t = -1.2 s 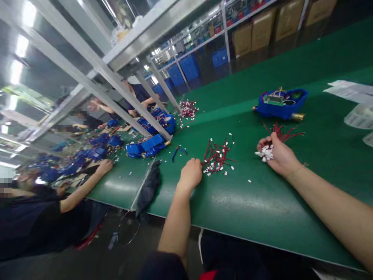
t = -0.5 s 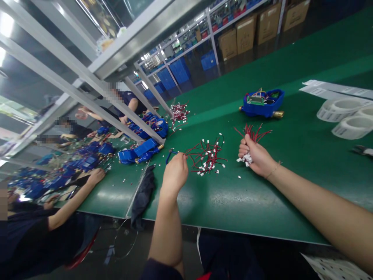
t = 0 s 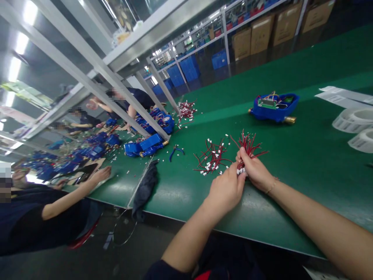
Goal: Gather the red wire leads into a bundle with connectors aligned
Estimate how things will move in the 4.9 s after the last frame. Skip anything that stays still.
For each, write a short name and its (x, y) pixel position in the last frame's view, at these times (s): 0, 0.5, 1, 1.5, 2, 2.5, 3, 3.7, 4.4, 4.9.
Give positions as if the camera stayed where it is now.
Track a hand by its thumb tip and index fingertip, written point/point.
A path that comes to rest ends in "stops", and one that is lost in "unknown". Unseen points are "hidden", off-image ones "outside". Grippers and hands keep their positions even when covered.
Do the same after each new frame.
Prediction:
bundle of red wire leads with white connectors: (245, 153) (257, 151) (255, 151) (256, 151) (256, 152) (255, 151) (257, 152) (245, 156) (237, 163) (237, 164)
left hand: (241, 174)/(238, 166) (212, 154)/(215, 153) (210, 154)/(214, 153) (207, 157)/(211, 158) (203, 153)/(206, 151) (211, 157)/(209, 155) (206, 161)/(207, 157) (237, 161)/(237, 160) (220, 146)/(219, 146) (229, 154)/(231, 148)
right hand: (241, 146)/(240, 159) (252, 138)/(251, 147) (251, 139)/(250, 147) (251, 139)/(250, 147) (251, 139)/(250, 147) (252, 142)/(250, 147) (252, 142)/(250, 147) (236, 148)/(232, 154) (228, 156)/(231, 167) (227, 158)/(228, 166)

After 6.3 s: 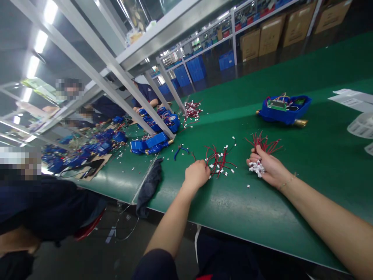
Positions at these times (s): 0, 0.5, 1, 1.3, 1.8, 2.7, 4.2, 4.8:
bundle of red wire leads with white connectors: (261, 155) (261, 156) (260, 156) (255, 158) (261, 152) (250, 157) (261, 154) (265, 151)
left hand: (207, 168)/(206, 168) (211, 157)/(211, 156) (198, 158)/(200, 157) (217, 151)/(219, 146) (204, 155)/(198, 158) (242, 166)/(240, 170) (232, 141)/(230, 140) (216, 160)/(215, 162)
right hand: (255, 144)/(254, 151) (255, 145)/(254, 151) (255, 142)/(251, 152) (242, 156)/(241, 154) (258, 140)/(255, 151) (247, 149)/(241, 159) (253, 141)/(252, 152) (259, 138)/(257, 149)

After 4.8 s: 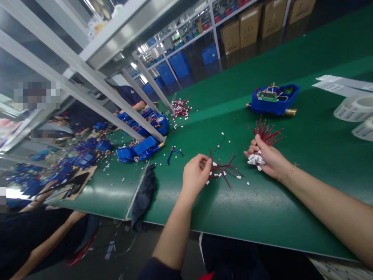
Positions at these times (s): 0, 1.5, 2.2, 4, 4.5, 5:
bundle of red wire leads with white connectors: (261, 145) (250, 151) (258, 149) hidden hidden (255, 152)
left hand: (213, 161)/(212, 163) (237, 153)/(235, 155) (225, 155)/(223, 157) unknown
right hand: (254, 133)/(253, 144) (240, 145)/(235, 148) (251, 138)/(243, 144) unknown

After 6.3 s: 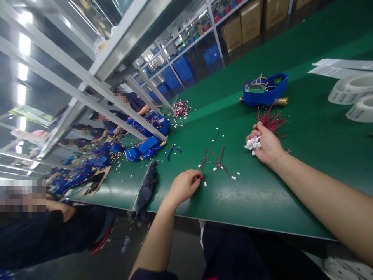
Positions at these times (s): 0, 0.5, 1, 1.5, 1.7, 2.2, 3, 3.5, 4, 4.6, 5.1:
bundle of red wire leads with white connectors: (262, 131) (261, 133) (262, 133) (259, 132) (261, 132) (240, 141) (255, 134) (256, 134) (242, 144) (254, 130) (280, 122)
dark gray cloth: (147, 191) (147, 191) (147, 191) (147, 191) (147, 191) (147, 191) (147, 191) (147, 191) (147, 191) (147, 191) (180, 164)
red wire lead with white connector: (205, 158) (205, 158) (205, 158) (194, 156) (200, 155) (226, 141) hidden hidden hidden hidden hidden
red wire lead with white connector: (221, 158) (221, 158) (221, 158) (221, 158) (221, 158) (205, 161) (176, 165) (225, 163) (209, 139) hidden hidden
red wire lead with white connector: (227, 171) (227, 171) (227, 171) (227, 171) (227, 171) (227, 171) (227, 171) (232, 175) (207, 144) hidden hidden
left hand: (199, 179)/(203, 179) (190, 182)/(188, 185) (188, 176)/(188, 176) (188, 171)/(187, 170) (192, 165)/(191, 164) (225, 151)/(224, 152) (179, 177)/(177, 177) (240, 178)/(235, 179) (223, 158)/(221, 156) (170, 167)/(166, 161) (186, 172)/(182, 158)
right hand: (258, 121)/(256, 128) (257, 122)/(256, 128) (258, 122)/(255, 128) (257, 123)/(254, 128) (257, 123)/(254, 128) (230, 134)/(230, 142) (249, 125)/(247, 133) (249, 123)/(248, 133) (230, 134)/(229, 145) (249, 117)/(250, 128) (277, 110)/(275, 119)

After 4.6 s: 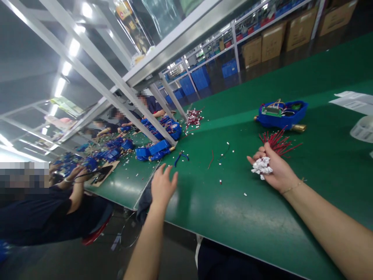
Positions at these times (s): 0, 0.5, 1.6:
bundle of red wire leads with white connectors: (269, 154) (297, 150) (301, 151)
dark gray cloth: (145, 201) (190, 175) (156, 205)
left hand: (178, 174)/(174, 168) (195, 185)/(192, 170) (167, 201)/(163, 205)
right hand: (265, 141)/(264, 152) (295, 137)/(292, 146) (300, 141)/(298, 145)

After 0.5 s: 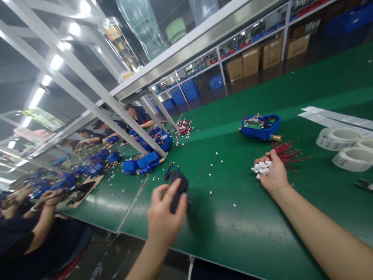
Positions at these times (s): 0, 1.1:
dark gray cloth: (178, 191) (142, 226)
left hand: (183, 200)/(180, 184) (154, 220)/(151, 225)

